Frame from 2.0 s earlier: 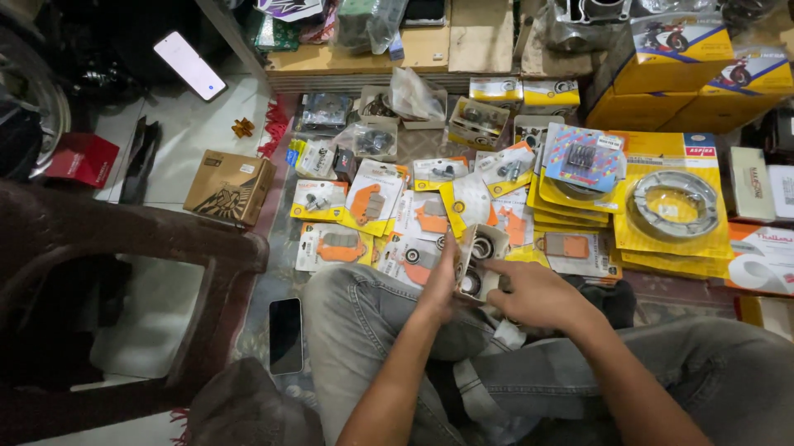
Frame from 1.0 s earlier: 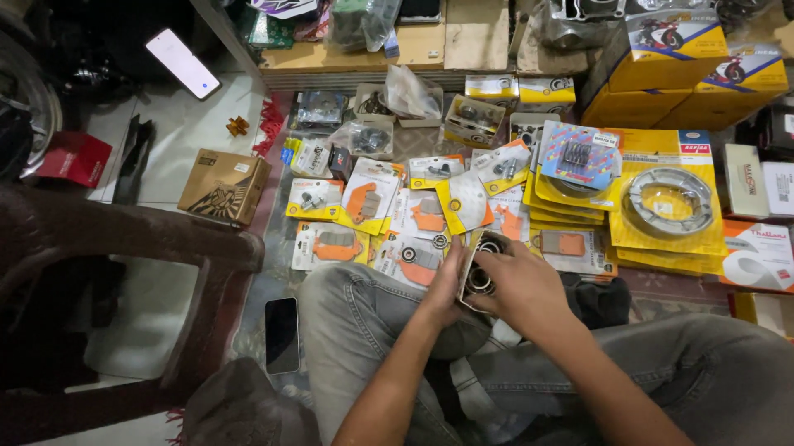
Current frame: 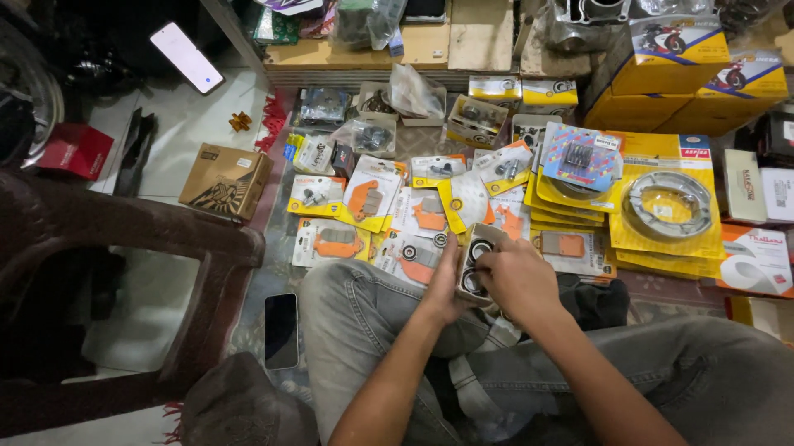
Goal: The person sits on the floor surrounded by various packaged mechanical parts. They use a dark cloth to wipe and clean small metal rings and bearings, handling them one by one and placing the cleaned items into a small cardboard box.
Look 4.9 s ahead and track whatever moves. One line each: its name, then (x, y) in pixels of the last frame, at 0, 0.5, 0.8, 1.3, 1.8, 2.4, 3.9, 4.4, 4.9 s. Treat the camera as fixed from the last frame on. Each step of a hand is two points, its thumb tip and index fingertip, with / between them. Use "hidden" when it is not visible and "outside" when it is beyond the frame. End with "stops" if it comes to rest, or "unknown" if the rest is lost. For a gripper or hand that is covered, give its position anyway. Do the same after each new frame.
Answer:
small open cardboard box of bearings: (479, 264) (450, 245) (458, 250) (478, 263) (484, 267) (374, 229) (474, 260) (419, 235) (425, 236)
left hand: (449, 235)/(487, 245) (417, 229)/(457, 230) (422, 231)/(461, 232) (444, 236)/(482, 243) (451, 238)/(490, 246) (333, 226)/(369, 210) (434, 235)/(477, 241) (376, 227)/(423, 219) (382, 229)/(425, 222)
right hand: (479, 274)/(481, 266) (504, 305)/(516, 289) (502, 312)/(506, 301) (501, 265)/(512, 226) (490, 257)/(491, 243) (415, 273)/(411, 257) (481, 278)/(478, 266) (467, 243)/(466, 224) (448, 262)/(448, 241)

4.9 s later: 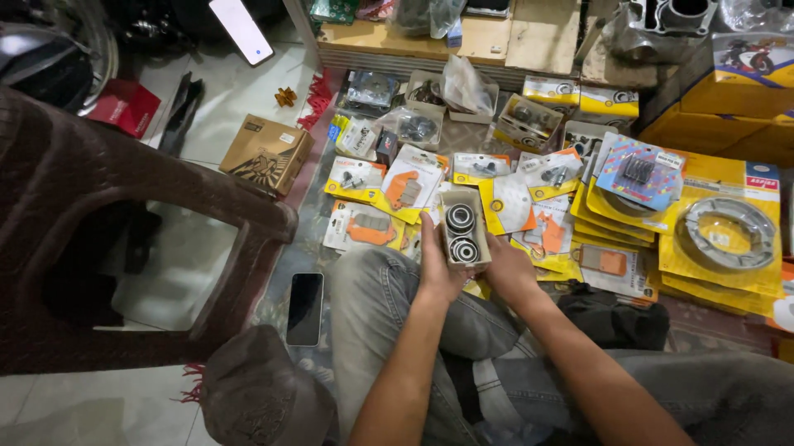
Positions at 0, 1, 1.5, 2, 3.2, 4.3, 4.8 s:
small open cardboard box of bearings: (463, 229) (479, 236) (479, 239) (485, 239) (489, 186) hidden hidden
left hand: (420, 217)/(464, 215) (442, 217)/(481, 221) (445, 216)/(484, 219) (446, 216)/(482, 217) (451, 200)/(478, 187) (454, 195)/(465, 203) (454, 196)/(462, 196)
right hand: (480, 259)/(482, 238) (502, 228)/(503, 216) (521, 251)/(535, 254) (527, 290)/(533, 284) (488, 202)/(507, 178) (424, 112)/(426, 103) (413, 103)/(411, 99)

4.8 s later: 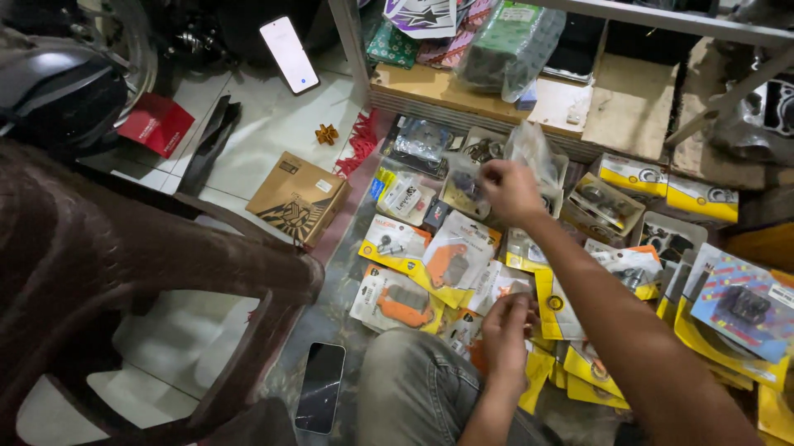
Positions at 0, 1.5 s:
clear plastic bag of metal parts: (469, 186) (597, 393)
left hand: (521, 300)/(528, 298) (637, 445)/(632, 382)
right hand: (484, 182)/(482, 176) outside/(766, 434)

